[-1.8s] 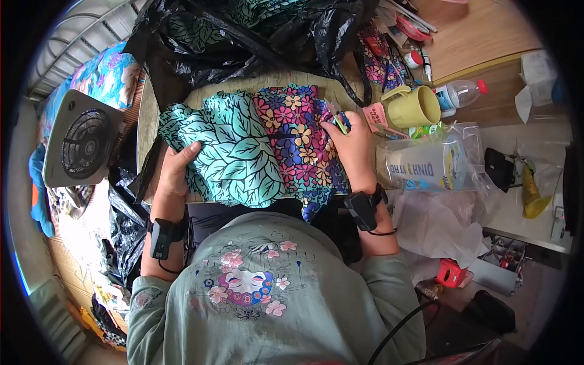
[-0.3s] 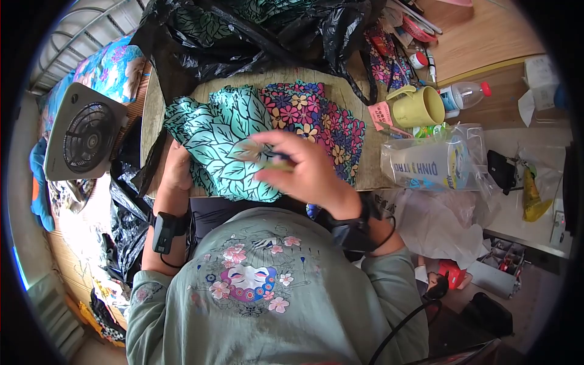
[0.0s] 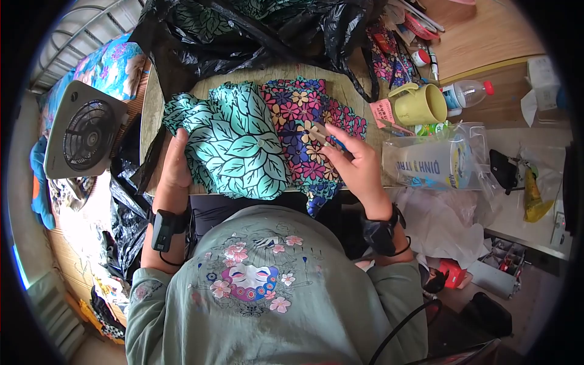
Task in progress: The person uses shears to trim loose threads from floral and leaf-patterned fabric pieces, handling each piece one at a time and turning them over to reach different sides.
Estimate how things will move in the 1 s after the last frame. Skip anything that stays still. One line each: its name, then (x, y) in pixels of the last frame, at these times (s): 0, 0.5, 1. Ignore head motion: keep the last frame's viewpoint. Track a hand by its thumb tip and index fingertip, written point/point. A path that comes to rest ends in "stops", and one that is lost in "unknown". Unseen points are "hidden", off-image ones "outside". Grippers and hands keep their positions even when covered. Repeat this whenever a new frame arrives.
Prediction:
left hand: (187, 127)/(203, 116) (203, 133)/(208, 121) (203, 133)/(207, 120)

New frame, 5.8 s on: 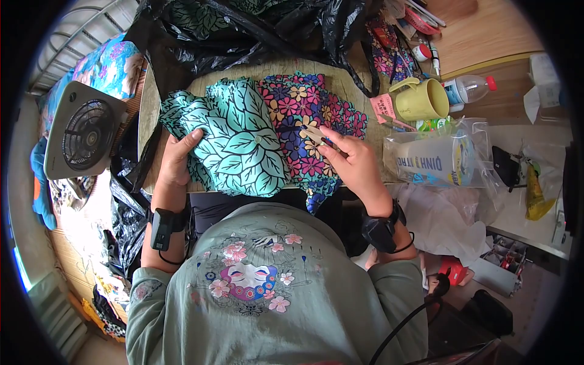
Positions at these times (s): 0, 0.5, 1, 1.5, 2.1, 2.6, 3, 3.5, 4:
small thread shears: (318, 137) (320, 135) (318, 136) (317, 135) (317, 137) (335, 124) (350, 114) (351, 113) (193, 175)
floral and leaf-patterned fabric piece: (303, 134) (303, 134) (303, 134) (303, 134) (303, 134) (303, 134) (303, 134) (310, 135) (239, 125)
right hand: (322, 150)/(323, 127) (324, 146)/(326, 124) (321, 148)/(322, 126) (319, 147)/(320, 123) (322, 150)/(322, 126) (335, 136)/(340, 118) (341, 119)/(348, 115) (340, 113)/(349, 115) (206, 178)/(206, 160)

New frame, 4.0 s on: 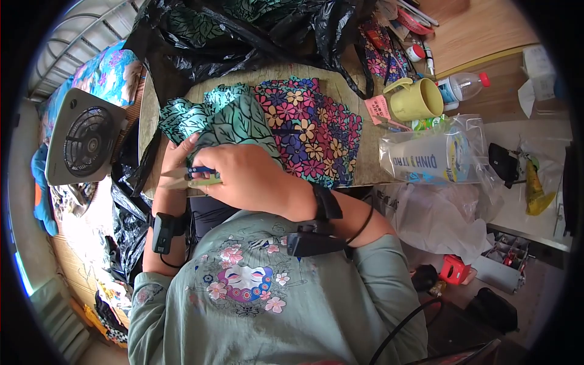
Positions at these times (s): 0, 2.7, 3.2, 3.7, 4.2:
small thread shears: (192, 178) (316, 140) stops
floral and leaf-patterned fabric piece: (235, 130) (234, 153) stops
right hand: (205, 180)/(205, 164) (323, 149)/(319, 132) stops

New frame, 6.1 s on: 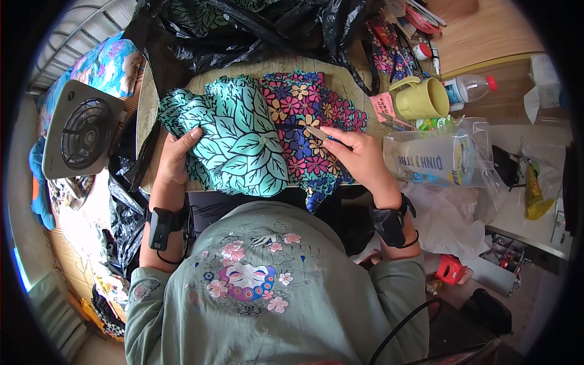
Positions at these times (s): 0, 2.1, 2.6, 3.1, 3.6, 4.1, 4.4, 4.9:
small thread shears: (320, 135) (342, 106) (344, 95) (343, 94) (342, 93) (344, 95) (361, 99) (208, 149)
floral and leaf-patterned fabric piece: (304, 133) (304, 133) (304, 133) (304, 133) (304, 133) (312, 132) (320, 134) (234, 117)
right hand: (326, 141)/(324, 127) (336, 109)/(344, 109) (338, 102)/(345, 101) (337, 98)/(344, 97) (337, 98)/(345, 100) (337, 100)/(346, 101) (345, 95)/(353, 92) (214, 157)/(213, 137)

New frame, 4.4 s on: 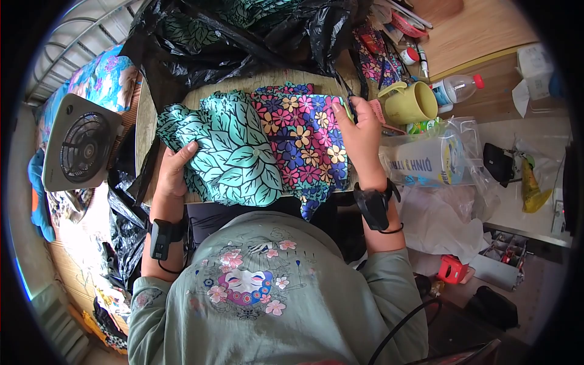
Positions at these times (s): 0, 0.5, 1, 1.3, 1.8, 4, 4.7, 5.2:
small thread shears: (349, 108) (204, 162) (312, 146) (309, 148) (309, 148) (315, 143) (341, 127) (338, 118)
floral and leaf-patterned fabric piece: (308, 144) (228, 130) (234, 159) (233, 159) (234, 159) hidden (234, 159) (233, 158)
left hand: (194, 143)/(198, 130) (190, 148)/(192, 137) (182, 139)/(193, 128) (191, 143)/(197, 130) (192, 144)/(197, 130) unknown
right hand: (333, 105)/(340, 101) (211, 169)/(209, 150) (314, 155)/(318, 131) (315, 161)/(314, 139) (315, 158)/(313, 140) (320, 154)/(318, 134) (333, 129)/(340, 123) (332, 121)/(340, 121)

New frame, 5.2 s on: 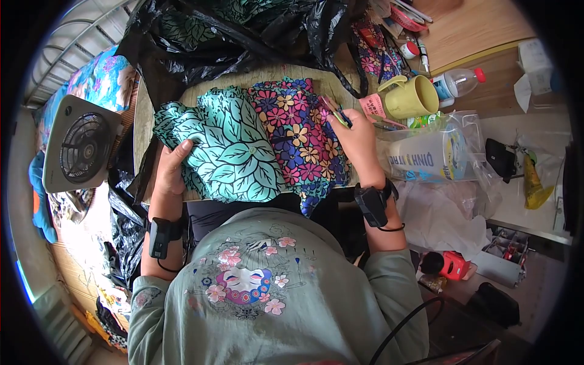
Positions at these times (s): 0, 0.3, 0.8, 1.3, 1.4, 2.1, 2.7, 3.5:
small thread shears: (337, 113) (348, 109) (188, 182) (317, 135) stops
floral and leaf-patterned fabric piece: (301, 138) (308, 135) (230, 133) (233, 155) (233, 155) (233, 155) (233, 155) hidden
right hand: (331, 116)/(339, 116) (330, 112)/(339, 111) (201, 183)/(192, 165) (320, 148)/(325, 124) (322, 152)/(323, 129) (321, 151)/(320, 132) (324, 150)/(323, 132) (323, 143)/(318, 128)

